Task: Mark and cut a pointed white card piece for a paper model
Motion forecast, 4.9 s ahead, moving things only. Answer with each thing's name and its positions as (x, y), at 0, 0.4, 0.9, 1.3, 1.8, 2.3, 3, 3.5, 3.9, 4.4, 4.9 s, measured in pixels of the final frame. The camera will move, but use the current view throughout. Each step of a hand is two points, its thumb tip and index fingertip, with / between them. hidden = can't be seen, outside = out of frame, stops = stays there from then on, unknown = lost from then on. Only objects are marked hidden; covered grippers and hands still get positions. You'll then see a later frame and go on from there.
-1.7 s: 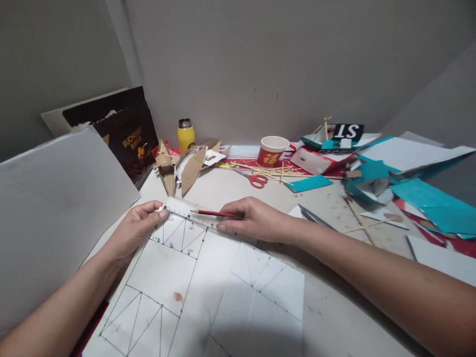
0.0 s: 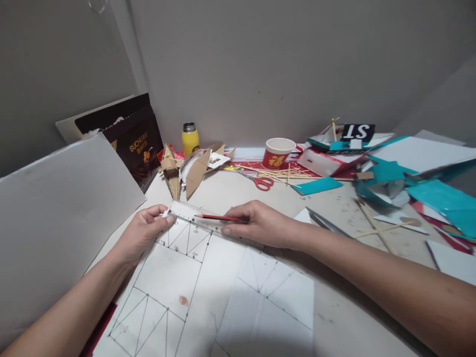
red and black pencil: (220, 218) (220, 216) (220, 214) (274, 182) (356, 258) (347, 259) (369, 253) (378, 253) (366, 254) (362, 253) (361, 255)
clear plastic ruler: (211, 221) (212, 221) (214, 219) (268, 201) (320, 256) (323, 263) (330, 259) (336, 255) (334, 255) (334, 255) (339, 256)
white card piece with pencil lines: (266, 307) (266, 307) (266, 307) (266, 307) (266, 307) (281, 322) (278, 323) (285, 314) (294, 313) (299, 313) (304, 315)
left hand: (178, 217)/(174, 218) (179, 217)/(173, 217) (179, 217)/(172, 213) (180, 218)/(172, 211) (251, 233)/(245, 237) (262, 257)/(258, 250) (265, 266)/(255, 258) (275, 254)/(262, 242) (279, 252)/(260, 239) (282, 251)/(260, 236) (281, 235)/(263, 243)
right hand: (222, 231)/(225, 234) (223, 231)/(224, 232) (227, 230)/(223, 227) (277, 208)/(277, 215) (356, 277)/(310, 248) (350, 279)/(308, 251) (373, 275)/(324, 242) (372, 275)/(324, 238) (365, 275)/(319, 242) stops

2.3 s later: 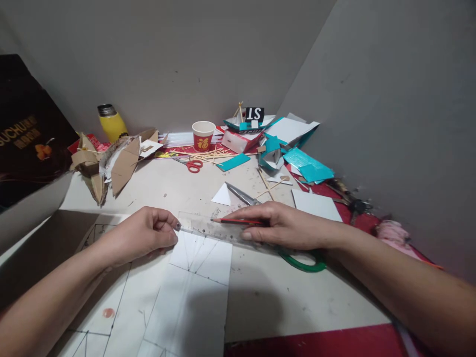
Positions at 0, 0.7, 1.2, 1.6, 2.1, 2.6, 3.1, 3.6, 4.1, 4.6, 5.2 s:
red and black pencil: (240, 221) (252, 212) (255, 211) (250, 214) (248, 214) (247, 215) (247, 216) (247, 214) (243, 212) (363, 131) (347, 207)
clear plastic ruler: (227, 230) (231, 225) (234, 220) (231, 221) (231, 222) (234, 221) (233, 220) (233, 220) (233, 221) (232, 221) (230, 218)
white card piece with pencil lines: (190, 297) (193, 297) (191, 289) (195, 286) (197, 285) (200, 286) (199, 287) (198, 292) (198, 293) (196, 290) (194, 288)
left hand: (182, 241)/(181, 235) (190, 247)/(181, 242) (191, 235)/(185, 227) (192, 232)/(182, 224) (192, 231)/(181, 222) (192, 217)/(182, 228) (188, 217)/(181, 229) (190, 219)/(181, 229) (189, 220)/(179, 229) (188, 219)/(179, 226) (187, 216)/(178, 226)
right hand: (241, 237)/(219, 223) (253, 229)/(229, 212) (252, 229)/(228, 209) (249, 230)/(225, 213) (246, 230)/(223, 213) (247, 231)/(224, 215) (248, 232)/(226, 216) (249, 233)/(223, 215) (245, 232)/(224, 212) (307, 149)/(282, 171) (310, 184)/(251, 170)

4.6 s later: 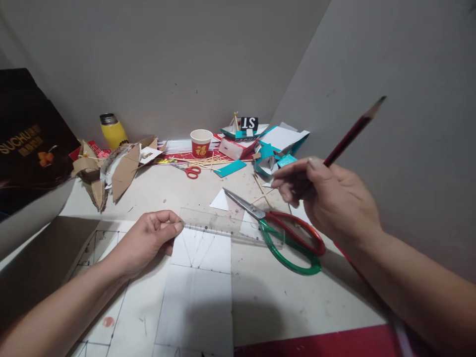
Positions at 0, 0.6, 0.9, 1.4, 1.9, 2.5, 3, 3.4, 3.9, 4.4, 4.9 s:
red and black pencil: (344, 143) (325, 209) (230, 218) (225, 215) (253, 206) (237, 213) (233, 233) (235, 231) stops
clear plastic ruler: (231, 225) (228, 222) (220, 221) (214, 228) (220, 227) (220, 213) (214, 223) stops
left hand: (188, 223)/(179, 231) (187, 220)/(178, 230) (188, 223)/(181, 233) (178, 230)/(174, 239) (187, 322)/(194, 280) (202, 316)/(194, 263) (198, 309)/(192, 255) (194, 310)/(189, 253) (195, 309)/(187, 248) (195, 307)/(187, 244) (197, 306)/(191, 244)
right hand: (297, 158)/(276, 177) (295, 190)/(246, 178) (230, 208)/(207, 219) (210, 213)/(207, 222) (223, 202)/(211, 204) (226, 224)/(214, 212) (224, 235)/(210, 230) (227, 232)/(211, 229) (230, 233)/(212, 230) (226, 233)/(210, 227) (205, 228)/(203, 233)

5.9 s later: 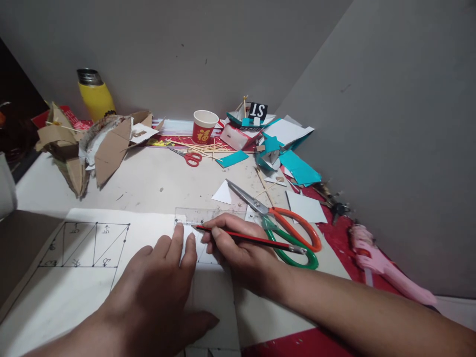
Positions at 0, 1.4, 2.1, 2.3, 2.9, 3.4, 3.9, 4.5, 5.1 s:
red and black pencil: (247, 238) (247, 235) (269, 231) (250, 225) (290, 224) (278, 234) (273, 230) stops
clear plastic ruler: (216, 215) (216, 216) (220, 217) (223, 217) (249, 218) (249, 225) (251, 226) stops
left hand: (205, 310)/(193, 241) (205, 309)/(193, 241) (198, 308)/(191, 240) (197, 306)/(190, 241) (194, 306)/(189, 243) (209, 316)/(207, 247) (213, 321)/(209, 245) (212, 316)/(211, 242) (210, 316)/(212, 243)
right hand: (210, 231)/(201, 234) (210, 228)/(202, 233) (235, 216)/(218, 205) (231, 227)/(217, 211) (266, 219)/(249, 221) (262, 227)/(251, 235) (264, 227)/(252, 230) stops

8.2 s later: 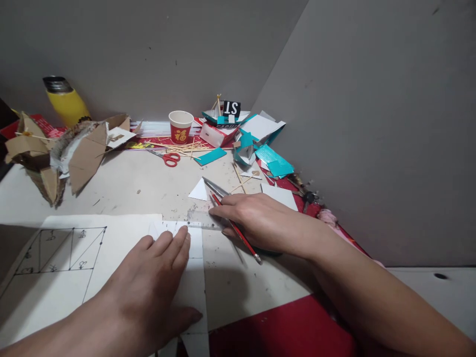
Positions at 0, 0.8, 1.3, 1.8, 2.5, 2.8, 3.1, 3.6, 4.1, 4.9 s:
red and black pencil: (235, 228) (235, 229) (233, 229) (232, 228) (234, 230) (235, 220) (222, 213) (220, 194) (212, 200) (210, 209)
right hand: (229, 225)/(220, 226) (229, 224)/(221, 225) (225, 226)/(220, 227) (228, 225)/(220, 227) (227, 227)/(221, 229) (220, 216)/(204, 209) (190, 213)/(185, 228) (189, 206)/(197, 216) (185, 214)/(193, 224) (185, 216)/(192, 229)

